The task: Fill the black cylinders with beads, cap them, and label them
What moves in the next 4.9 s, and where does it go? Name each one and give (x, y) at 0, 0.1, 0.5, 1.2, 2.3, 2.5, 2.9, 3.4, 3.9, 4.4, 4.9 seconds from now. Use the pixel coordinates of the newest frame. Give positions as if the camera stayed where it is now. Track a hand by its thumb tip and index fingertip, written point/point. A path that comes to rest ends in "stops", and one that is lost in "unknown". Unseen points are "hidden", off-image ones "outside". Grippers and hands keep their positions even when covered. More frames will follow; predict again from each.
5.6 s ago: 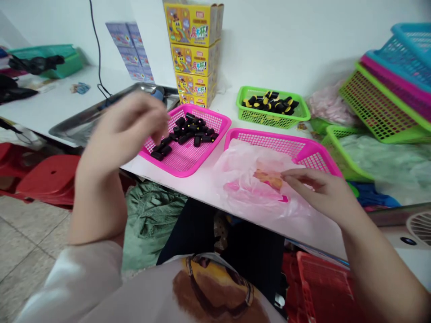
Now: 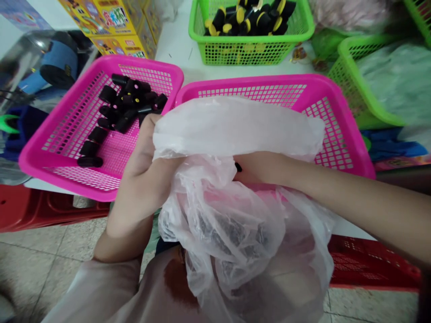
translucent plastic bag of beads: (242, 197) (242, 197) (236, 183) (213, 180) stops
black cylinder with pink center: (238, 167) (237, 166) (236, 159) (279, 152) (234, 158) (234, 157) (215, 174) (222, 211) (243, 254) (246, 308) (230, 286)
yellow flip cap: hidden hidden hidden hidden hidden hidden hidden hidden hidden (289, 317) (254, 298)
left hand: (187, 144)/(174, 141) (190, 146)/(176, 141) (187, 156)/(163, 120) (251, 188)/(251, 158) (238, 168)/(245, 145) (235, 167)/(241, 146) (213, 187)/(215, 167) (231, 227)/(217, 209) (263, 291)/(233, 246) outside/(249, 313) (247, 320)/(239, 279)

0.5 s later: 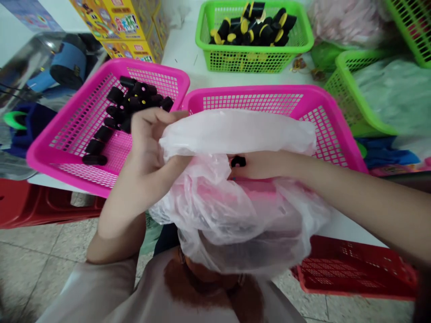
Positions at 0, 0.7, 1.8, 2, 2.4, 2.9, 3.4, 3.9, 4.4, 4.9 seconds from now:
translucent plastic bag of beads: (239, 184) (217, 180) stops
black cylinder with pink center: (238, 161) (281, 155) (237, 160) (237, 159) (220, 174) (227, 209) (246, 250) (249, 300) (233, 281) (230, 290)
yellow flip cap: hidden hidden hidden hidden hidden hidden (424, 223) (289, 309) (256, 293) (225, 291)
left hand: (194, 156)/(172, 122) (254, 188)/(256, 160) (241, 169)/(249, 148) (238, 169)/(244, 149) (218, 186)/(220, 167) (234, 225)/(222, 207) (264, 286)/(236, 243) outside/(252, 305) (248, 314)/(242, 274) (239, 280)/(250, 243)
right hand: (221, 177)/(212, 173) (238, 156)/(238, 141) (272, 147)/(242, 148) (278, 145)/(243, 144) (285, 117)/(279, 116) (274, 138)/(274, 136) unknown

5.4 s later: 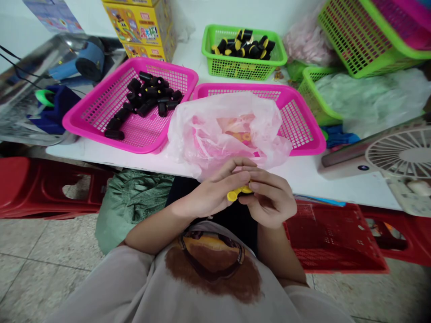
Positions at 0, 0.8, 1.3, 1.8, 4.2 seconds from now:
yellow flip cap: (240, 191) (249, 189) (241, 187) (248, 185) hidden
black cylinder with pink center: (114, 135) (114, 135) (114, 135) (114, 135) (180, 149)
left hand: (262, 172)/(253, 168) (256, 171)/(255, 168) (253, 171)/(255, 170) (247, 177)/(252, 162) (182, 157)/(187, 142)
right hand: (239, 197)/(250, 186) (250, 195)/(252, 190) (243, 195)/(243, 180) (239, 202)/(250, 178) (270, 210)/(258, 196)

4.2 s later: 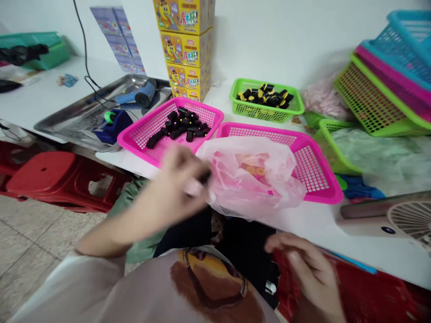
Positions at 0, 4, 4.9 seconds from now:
translucent plastic bag of beads: (251, 175) hidden (239, 171)
black cylinder with pink center: (203, 176) (255, 163) (246, 164)
right hand: (278, 253)/(266, 234) (255, 173)/(245, 169) (263, 159)/(250, 153)

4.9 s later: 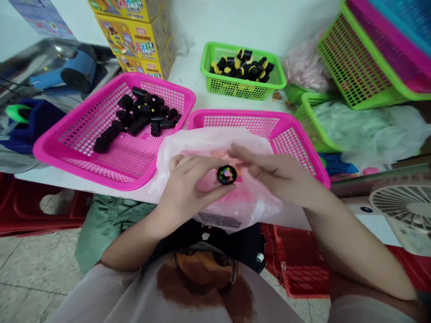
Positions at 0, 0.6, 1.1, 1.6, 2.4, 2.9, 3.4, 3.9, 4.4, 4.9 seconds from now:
black cylinder with pink center: (226, 175) (228, 193) (238, 233) (239, 255) (227, 260) (234, 274) (240, 265) (246, 135) hidden hidden
yellow flip cap: hidden hidden (313, 147) (249, 253) (238, 257) (244, 266) (246, 255) (240, 133) hidden hidden
black cylinder with yellow center: (101, 144) (101, 144) (101, 144) (101, 144) (101, 144) (101, 144) (101, 144) (101, 144) (105, 141) (109, 137)
left hand: (230, 181)/(225, 164) (234, 198)/(222, 192) (255, 255)/(235, 232) (254, 289)/(242, 248) (235, 245)/(225, 219) (242, 258)/(235, 232) (251, 271)/(229, 253) (191, 245)/(177, 267) (117, 173)/(125, 159) (117, 140)/(112, 147)

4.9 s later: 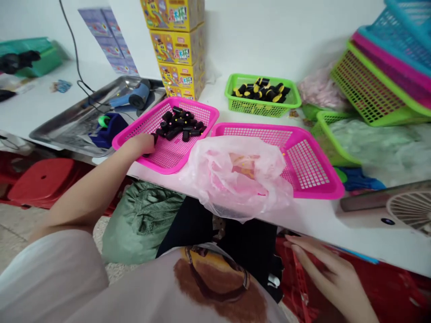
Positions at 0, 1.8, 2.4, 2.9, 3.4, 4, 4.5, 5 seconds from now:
translucent plastic bag of beads: (239, 175) (233, 174) hidden hidden (229, 176) stops
black cylinder with yellow center: (154, 139) hidden (234, 178) (232, 177) (242, 173) (239, 169) (231, 170) (232, 195)
left hand: (158, 142)/(154, 147) (239, 201)/(241, 199) unknown

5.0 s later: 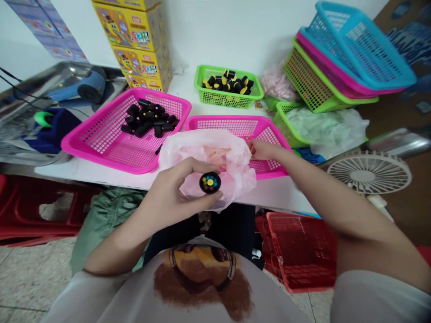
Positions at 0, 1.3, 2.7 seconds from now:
black cylinder with yellow center: (210, 182) (215, 213) (221, 223)
yellow flip cap: hidden (216, 206) (226, 216)
left hand: (219, 193)/(215, 175) (216, 207)/(215, 196) (223, 197)/(226, 192)

